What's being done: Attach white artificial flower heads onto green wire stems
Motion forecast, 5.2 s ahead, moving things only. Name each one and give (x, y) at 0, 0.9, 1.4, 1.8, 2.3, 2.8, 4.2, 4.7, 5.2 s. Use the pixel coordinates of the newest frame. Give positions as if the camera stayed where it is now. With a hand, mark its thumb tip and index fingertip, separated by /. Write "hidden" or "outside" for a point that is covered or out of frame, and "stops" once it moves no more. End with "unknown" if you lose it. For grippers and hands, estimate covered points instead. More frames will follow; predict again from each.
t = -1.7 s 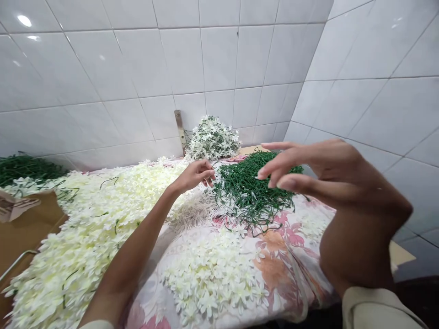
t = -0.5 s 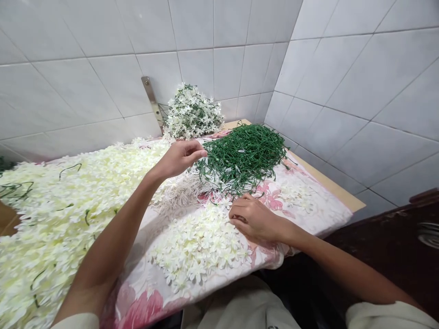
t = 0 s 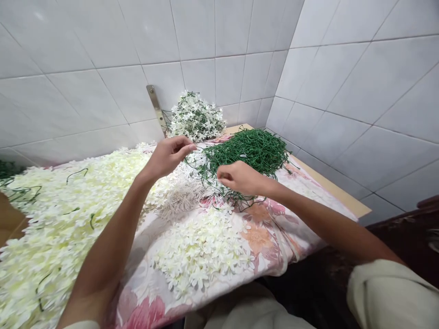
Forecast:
bent green wire stem: hidden hidden hidden hidden hidden hidden (241, 193) (237, 192) (229, 171)
white artificial flower head: hidden hidden hidden hidden (274, 172) (270, 179) (246, 179) (244, 169) (259, 160)
left hand: (197, 147)/(193, 153) (206, 152)/(200, 161) (215, 162)/(208, 170) (218, 164)/(210, 171) (231, 173)/(229, 177) (250, 186)/(249, 183) (251, 169)/(236, 183) (245, 160)/(236, 172) (226, 158)/(236, 155)
right hand: (220, 182)/(219, 185) (291, 192)/(286, 185) (293, 191)/(290, 195) (282, 193)/(288, 199) (273, 173)/(279, 178) (270, 176)/(274, 185) (247, 183)/(241, 164) (241, 169)/(232, 160) (256, 161)/(247, 166)

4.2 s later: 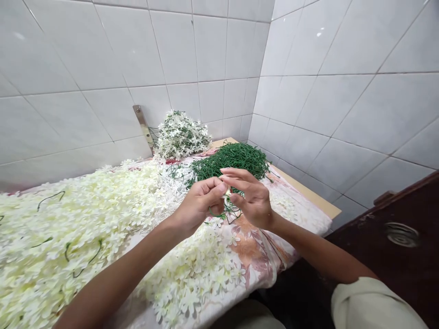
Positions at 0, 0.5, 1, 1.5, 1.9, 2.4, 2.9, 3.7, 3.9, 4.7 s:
bent green wire stem: (224, 207) (220, 205) (212, 186) (185, 180) (153, 171) (112, 155) (127, 162) (132, 171) (125, 161) (139, 186)
white artificial flower head: (227, 193) (226, 183) (237, 175) (220, 177) (195, 183) (187, 176) (184, 179) (174, 170) (175, 170) (181, 171)
left hand: (231, 183)/(220, 197) (225, 176)/(219, 186) (208, 175)/(217, 172) (190, 179)/(187, 182) (179, 173)/(158, 151) (160, 160)/(167, 166) (168, 161)/(175, 168) (174, 162)/(177, 165) (172, 157)/(174, 163) (174, 168)/(173, 173)
right hand: (229, 197)/(222, 180) (224, 184)/(215, 175) (235, 176)/(228, 181) (216, 178)/(213, 190) (193, 187)/(186, 202) (183, 179)/(181, 197) (183, 185)/(186, 198) (172, 168)/(171, 173) (170, 167)/(174, 173) (171, 178)/(177, 181)

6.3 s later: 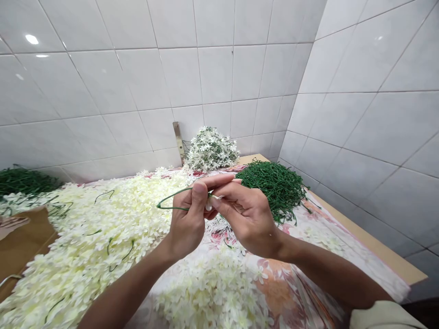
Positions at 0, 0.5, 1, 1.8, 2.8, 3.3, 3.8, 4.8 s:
bent green wire stem: (169, 196) (175, 195) (176, 181) (176, 187) (175, 178) (175, 181) (182, 183) (185, 184)
white artificial flower head: (211, 200) (215, 198) (215, 192) (216, 189) (213, 187) (213, 189) (215, 187) (220, 187)
left hand: (201, 180)/(233, 178) (208, 180)/(237, 181) (216, 180)/(211, 191) (217, 178)/(209, 191) (205, 174)/(205, 186) (208, 177)/(205, 190) (213, 178)/(204, 189) (218, 178)/(206, 191)
right hand: (212, 201)/(210, 208) (216, 197)/(209, 204) (217, 194)/(212, 195) (215, 190)/(210, 196) (213, 186)/(214, 193) (214, 187)/(217, 201) (215, 185)/(219, 203) (219, 186)/(224, 204)

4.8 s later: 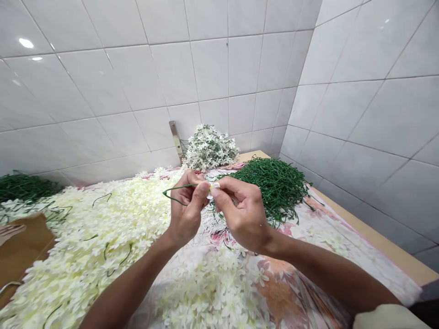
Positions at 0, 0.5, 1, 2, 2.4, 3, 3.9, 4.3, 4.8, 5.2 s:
bent green wire stem: (174, 188) (172, 178) (176, 171) (148, 168) (145, 168) (159, 171) (194, 190) (242, 235) (245, 238) (260, 236)
white artificial flower head: (213, 189) (212, 185) (206, 178) (186, 174) (190, 178) (203, 187) (234, 209) hidden hidden hidden
white artificial flower head: hidden hidden hidden hidden (326, 249) (320, 248) (299, 237) (287, 227) (273, 233) (272, 240)
left hand: (209, 180)/(199, 194) (205, 173)/(198, 189) (212, 173)/(201, 188) (195, 172)/(177, 182) (194, 169)/(180, 179) (204, 180)/(193, 185) (234, 203)/(228, 210) (267, 237)/(262, 239) (261, 234)/(266, 237) (258, 235)/(261, 240)
right hand: (211, 188)/(218, 208) (214, 193)/(214, 165) (214, 185)/(210, 187) (311, 248)/(309, 242) (324, 242)/(325, 249) (324, 252)/(318, 247) (301, 239)/(296, 244) (290, 234)/(290, 234) (277, 238)/(274, 239) (271, 248)/(266, 233)

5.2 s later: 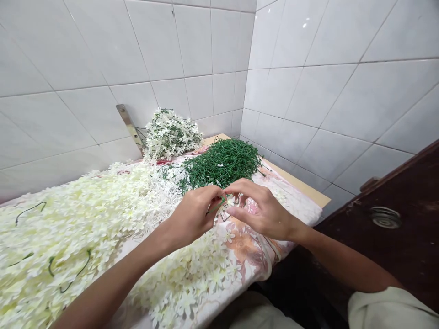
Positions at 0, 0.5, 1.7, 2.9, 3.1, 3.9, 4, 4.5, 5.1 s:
bent green wire stem: (221, 201) (216, 197) (161, 160) (164, 171) (168, 198) (124, 181) (107, 160) (109, 174) (165, 167)
white artificial flower head: hidden hidden (192, 176) (209, 176) (212, 190) (182, 164) (166, 169) (163, 190) hidden
white artificial flower head: (230, 201) (225, 204) (199, 211) (202, 191) (198, 189) (182, 179) (179, 178) (179, 165) (178, 156)
left hand: (219, 201)/(222, 204) (219, 201)/(221, 205) (179, 153)/(185, 166) (195, 179)/(197, 185) (198, 185)/(202, 188) (164, 163)/(168, 173) (147, 149)/(155, 163) (143, 150)/(146, 158) (181, 159)/(177, 169)
right hand: (229, 207)/(225, 197) (228, 205)/(224, 206) (201, 208)/(199, 214) (199, 194)/(202, 198) (205, 193)/(210, 201) (174, 178)/(172, 196) (170, 181)/(169, 198) (152, 193)/(165, 211) (180, 148)/(180, 155)

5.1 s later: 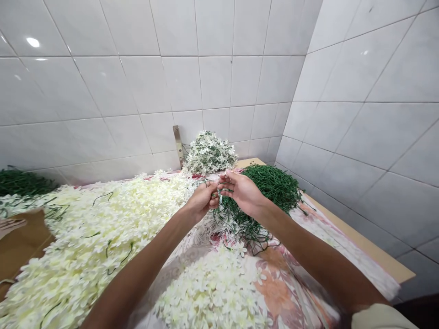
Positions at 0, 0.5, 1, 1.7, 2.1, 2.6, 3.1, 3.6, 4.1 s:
bent green wire stem: (208, 185) (211, 182) (203, 164) (211, 155) (209, 158) (206, 159) (209, 159) (207, 157) (205, 163)
white artificial flower head: (222, 177) (225, 176) (227, 177) (232, 180) (229, 180) (230, 176) (229, 175) (228, 175) (228, 180)
left hand: (224, 180)/(218, 188) (223, 180)/(217, 184) (223, 171)/(216, 174) (226, 169)/(220, 177) (226, 170)/(221, 176) (224, 168)/(220, 179) (225, 168)/(222, 177) (227, 169)/(223, 178) (227, 172)/(221, 184)
right hand: (224, 170)/(223, 177) (222, 170)/(221, 177) (229, 169)/(226, 181) (232, 179)/(232, 196) (229, 180)/(228, 197) (229, 175)/(221, 183) (230, 173)/(221, 183) (229, 175)/(225, 189) (229, 180)/(226, 192)

